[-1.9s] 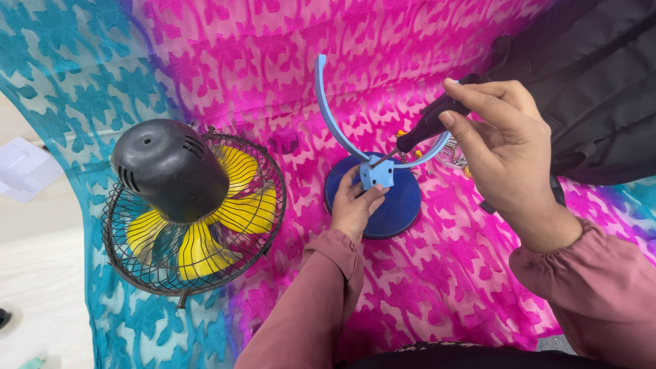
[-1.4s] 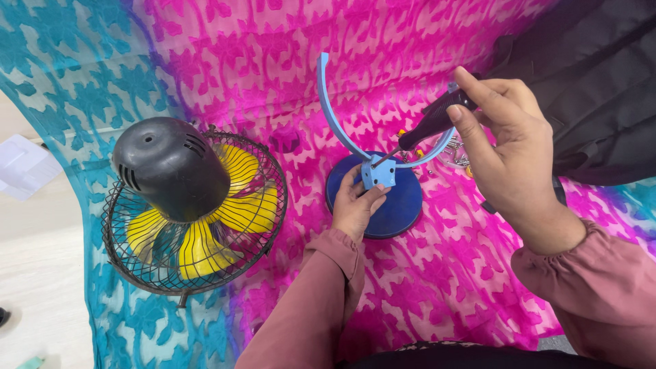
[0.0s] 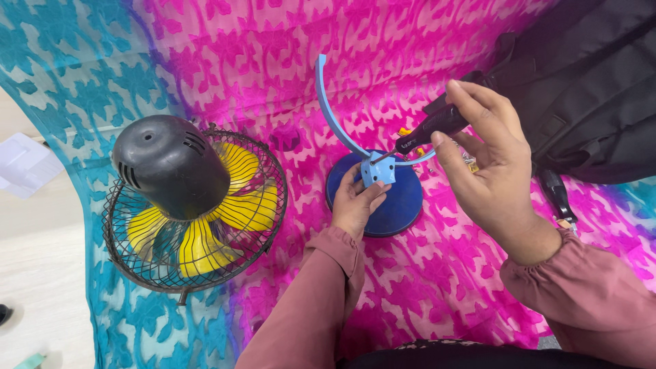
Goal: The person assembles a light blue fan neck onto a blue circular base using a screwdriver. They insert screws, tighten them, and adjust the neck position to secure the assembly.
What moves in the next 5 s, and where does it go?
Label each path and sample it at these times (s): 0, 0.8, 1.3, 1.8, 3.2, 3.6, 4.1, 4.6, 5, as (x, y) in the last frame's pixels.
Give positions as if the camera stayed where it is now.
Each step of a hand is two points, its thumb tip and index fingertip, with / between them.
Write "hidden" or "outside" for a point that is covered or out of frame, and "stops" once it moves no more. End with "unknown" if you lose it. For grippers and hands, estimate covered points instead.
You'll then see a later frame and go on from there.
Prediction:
right hand: (441, 141)/(451, 95) (440, 127)/(448, 85) (430, 133)/(433, 94) (454, 117)/(461, 74) (453, 109)/(463, 64) (467, 119)/(466, 77) (462, 126)/(471, 71) (465, 129)/(471, 83) (456, 123)/(461, 70)

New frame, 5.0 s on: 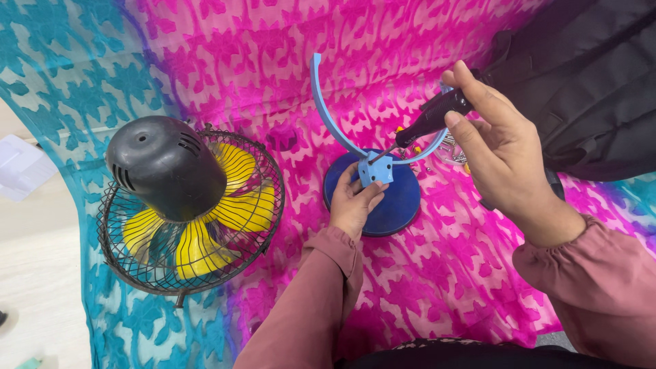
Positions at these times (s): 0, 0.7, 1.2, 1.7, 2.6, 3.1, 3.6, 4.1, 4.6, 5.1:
black-handled screwdriver: (420, 126) (425, 131) (420, 135) (426, 129) (431, 125) (420, 130) (417, 130) (418, 128) (415, 130) (413, 139)
right hand: (452, 119)/(456, 65) (447, 119)/(460, 65) (449, 126)/(453, 87) (457, 112)/(467, 75) (461, 103)/(467, 70) (442, 120)/(446, 76) (437, 124)/(441, 75) (438, 124)/(443, 72) (433, 121)/(432, 73) (432, 133)/(424, 99)

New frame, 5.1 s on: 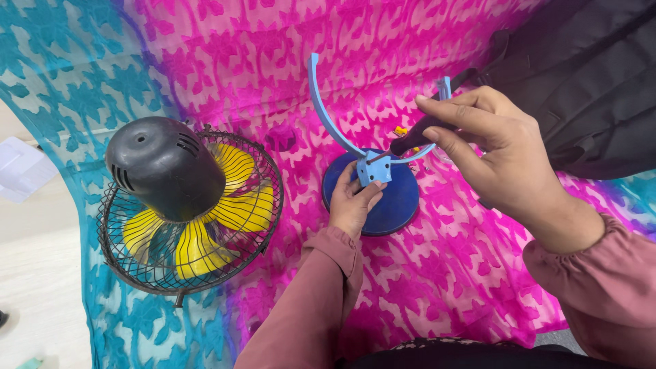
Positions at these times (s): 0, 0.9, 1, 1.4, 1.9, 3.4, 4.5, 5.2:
light blue U-shaped fan neck: (375, 168) (374, 168) (372, 168) (366, 164) (356, 162) (354, 164) (359, 165) (360, 165)
black-handled screwdriver: (411, 139) (417, 133) (414, 134) (415, 131) (432, 146) (433, 165) (433, 147) (428, 142)
left hand: (378, 184)/(359, 163) (377, 183)/(357, 162) (374, 183)/(354, 162) (372, 180)/(350, 160) (364, 178)/(339, 162) (363, 180)/(338, 161) (369, 180)/(345, 159) (369, 181)/(344, 160)
right hand: (430, 133)/(421, 99) (445, 130)/(448, 76) (433, 132)/(434, 84) (443, 131)/(450, 75) (464, 143)/(463, 119) (458, 175)/(464, 155) (469, 143)/(477, 105) (466, 150)/(479, 102)

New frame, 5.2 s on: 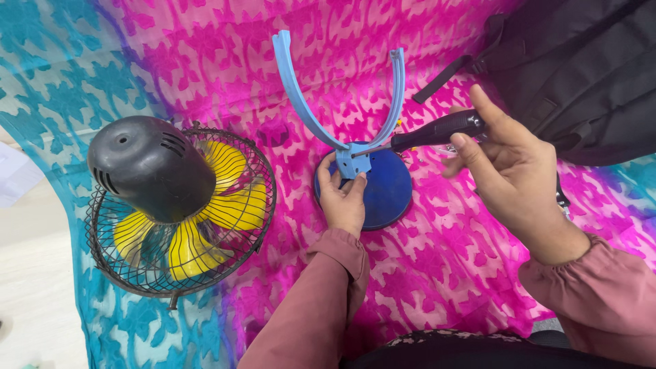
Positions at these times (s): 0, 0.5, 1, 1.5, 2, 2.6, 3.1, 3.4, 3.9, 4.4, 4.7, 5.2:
black-handled screwdriver: (421, 136) (421, 135) (414, 133) (415, 132) (413, 131) (413, 131) (412, 125) (412, 126) (412, 131) (414, 136) (405, 130) (404, 127)
right hand: (460, 144)/(473, 94) (453, 136)/(470, 84) (450, 144)/(477, 80) (450, 133)/(485, 66) (441, 127)/(449, 82) (452, 113)/(448, 74) (462, 102)/(452, 62) (446, 115)/(450, 73) (443, 125)/(452, 83) (429, 128)/(429, 91) (439, 131)/(432, 78) (442, 128)/(439, 68)

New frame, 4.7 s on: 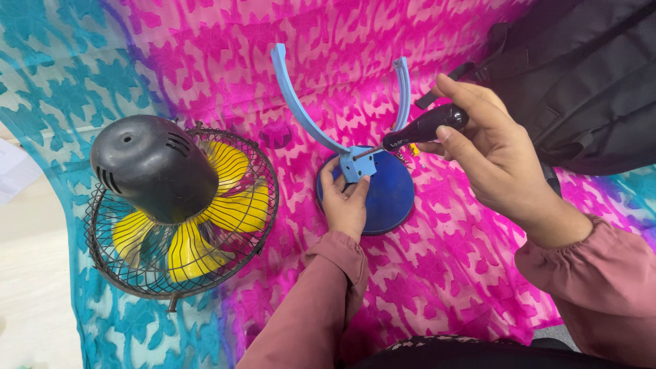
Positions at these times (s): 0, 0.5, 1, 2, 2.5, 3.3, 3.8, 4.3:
light blue U-shaped fan neck: (358, 164) (358, 164) (358, 164) (358, 164) (359, 163) (356, 163) (357, 166) (353, 119)
black-handled screwdriver: (411, 133) (410, 130) (411, 126) (412, 133) (410, 129) (421, 139) (427, 138) (438, 146)
left hand: (366, 177)/(341, 158) (365, 179)/(343, 159) (366, 179)/(344, 160) (367, 178)/(344, 159) (366, 177)/(343, 159) (368, 175)/(343, 159) (368, 180)/(340, 158) (357, 143)/(338, 126)
right hand: (445, 134)/(439, 82) (449, 131)/(446, 72) (450, 126)/(458, 60) (459, 125)/(463, 77) (445, 123)/(452, 73) (450, 142)/(456, 97) (458, 134)/(466, 96) (466, 168)/(463, 148)

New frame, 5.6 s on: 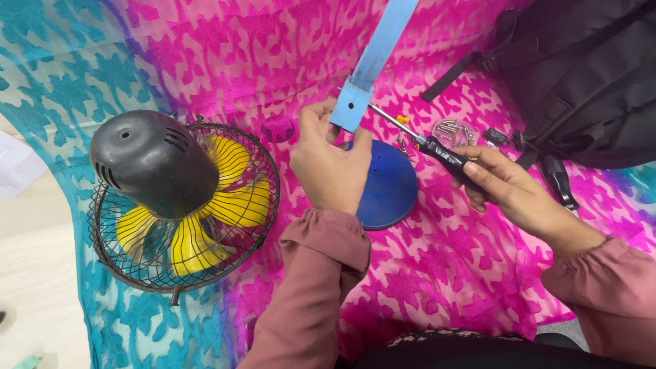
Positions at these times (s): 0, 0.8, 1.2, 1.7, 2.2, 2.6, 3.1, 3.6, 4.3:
light blue U-shaped fan neck: (354, 100) (342, 128) (341, 137) (337, 135) (327, 146) (357, 146) (370, 154) (369, 159) (367, 160)
black-handled screwdriver: (436, 151) (437, 154) (430, 155) (419, 165) (432, 155) (462, 140) (464, 146) (466, 158) (443, 173)
left hand: (360, 125)/(332, 106) (346, 148)/(324, 119) (354, 143)/(330, 131) (346, 145)/(328, 130) (322, 152)/(322, 147) (354, 155)/(354, 152) (367, 164)/(357, 155) (368, 172)/(355, 162) (364, 172)/(353, 163)
right hand: (469, 168)/(449, 155) (491, 140)/(463, 174) (448, 175)/(441, 140) (448, 159)/(441, 185) (456, 173)/(459, 155) (485, 156)/(474, 158) (475, 170)/(475, 160) (471, 184)/(480, 172) (446, 148)/(439, 137)

